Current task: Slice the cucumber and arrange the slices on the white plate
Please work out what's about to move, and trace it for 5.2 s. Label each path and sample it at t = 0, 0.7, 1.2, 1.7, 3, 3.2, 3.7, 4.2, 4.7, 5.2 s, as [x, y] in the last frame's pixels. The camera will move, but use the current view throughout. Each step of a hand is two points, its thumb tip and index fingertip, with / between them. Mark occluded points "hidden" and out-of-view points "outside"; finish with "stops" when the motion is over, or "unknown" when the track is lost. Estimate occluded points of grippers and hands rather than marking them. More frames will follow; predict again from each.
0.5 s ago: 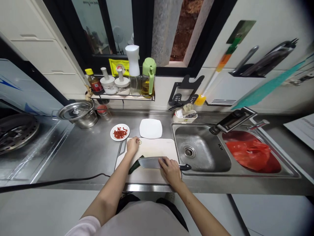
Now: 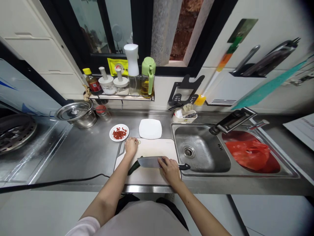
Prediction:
kitchen knife with black handle: [159, 163] [161, 159] [159, 158] [156, 160] [148, 162] [148, 162] [149, 163] [152, 167] [152, 167] [150, 165]
left hand: [137, 141]/[137, 141] [130, 144]/[130, 142] [136, 158]/[138, 158] [138, 158]/[140, 157] [141, 160]/[143, 158] stops
right hand: [163, 164]/[158, 159] [164, 161]/[162, 156] [162, 160]/[159, 156] [157, 162]/[157, 164] [152, 167]/[151, 166] [152, 167]/[151, 166] [153, 168]/[151, 167] [156, 172]/[154, 171] [156, 173]/[154, 171] [155, 170]/[151, 168]

